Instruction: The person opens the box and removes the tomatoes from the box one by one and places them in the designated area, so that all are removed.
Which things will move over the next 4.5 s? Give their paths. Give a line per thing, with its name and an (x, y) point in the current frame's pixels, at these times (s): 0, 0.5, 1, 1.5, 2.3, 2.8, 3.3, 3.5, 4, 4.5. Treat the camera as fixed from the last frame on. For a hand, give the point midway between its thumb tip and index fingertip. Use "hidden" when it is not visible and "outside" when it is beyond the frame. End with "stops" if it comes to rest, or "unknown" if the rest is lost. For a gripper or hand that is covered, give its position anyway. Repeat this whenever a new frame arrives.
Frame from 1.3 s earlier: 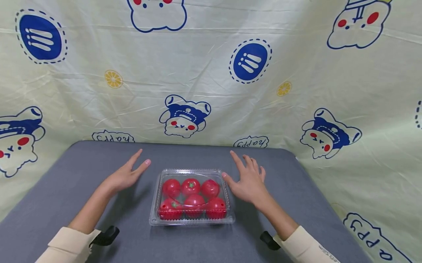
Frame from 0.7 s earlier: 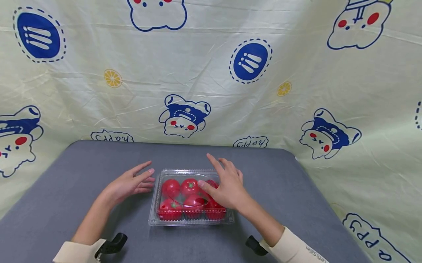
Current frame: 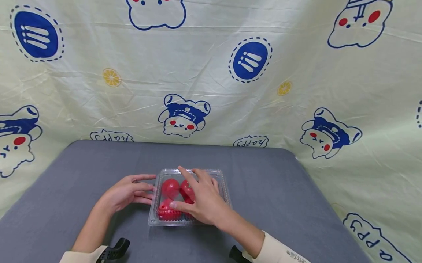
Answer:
right hand: (183, 185) (172, 195) (165, 201) (163, 204) stops

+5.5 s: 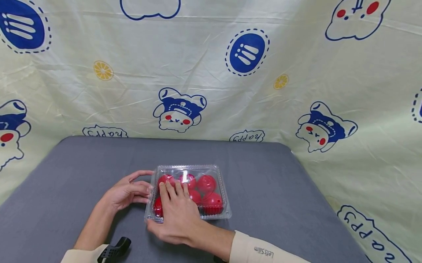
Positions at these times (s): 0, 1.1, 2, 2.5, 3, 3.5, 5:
right hand: (161, 199) (161, 201) (161, 203) (161, 204) (161, 203) (161, 201) (211, 151)

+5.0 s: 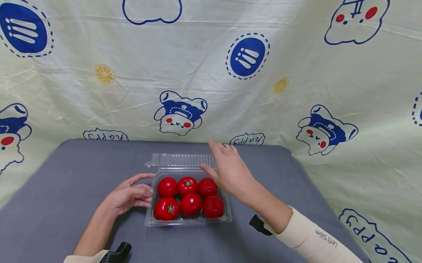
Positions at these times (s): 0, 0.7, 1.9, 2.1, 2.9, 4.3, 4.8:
right hand: (212, 154) (230, 143) (226, 154) (226, 156) (227, 157) (187, 164) (175, 174)

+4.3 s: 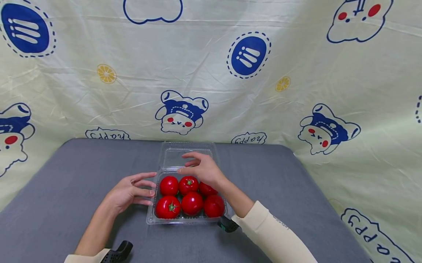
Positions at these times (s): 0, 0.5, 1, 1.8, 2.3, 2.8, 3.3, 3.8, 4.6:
red tomato: (169, 186) (169, 186) (169, 186) (169, 186) (169, 187) (168, 187) (170, 184) (171, 179) (198, 168)
right hand: (188, 163) (176, 173) (174, 180) (176, 184) (177, 185) (177, 185) (177, 183) (180, 178) (205, 167)

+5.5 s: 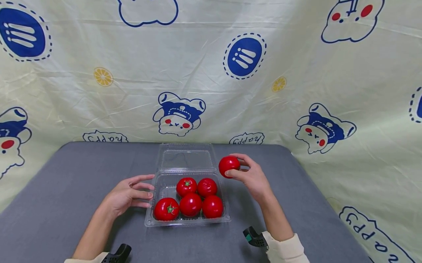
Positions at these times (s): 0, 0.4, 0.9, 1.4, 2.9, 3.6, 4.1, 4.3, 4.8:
red tomato: (229, 167) (233, 166) (235, 165) (235, 164) (240, 169) (239, 174) (237, 176) stops
right hand: (236, 164) (239, 162) (242, 161) (243, 159) (247, 165) (245, 168) (244, 171) stops

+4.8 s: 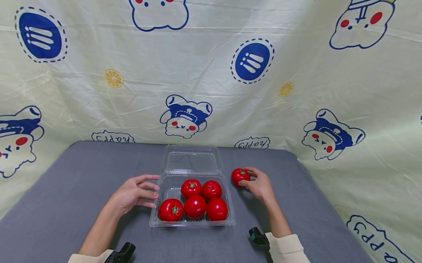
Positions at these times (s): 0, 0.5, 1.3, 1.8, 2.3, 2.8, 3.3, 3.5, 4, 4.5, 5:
right hand: (250, 175) (249, 174) (249, 173) (249, 173) (249, 175) (249, 176) (251, 166) (249, 166) (232, 168) (214, 174) (203, 177)

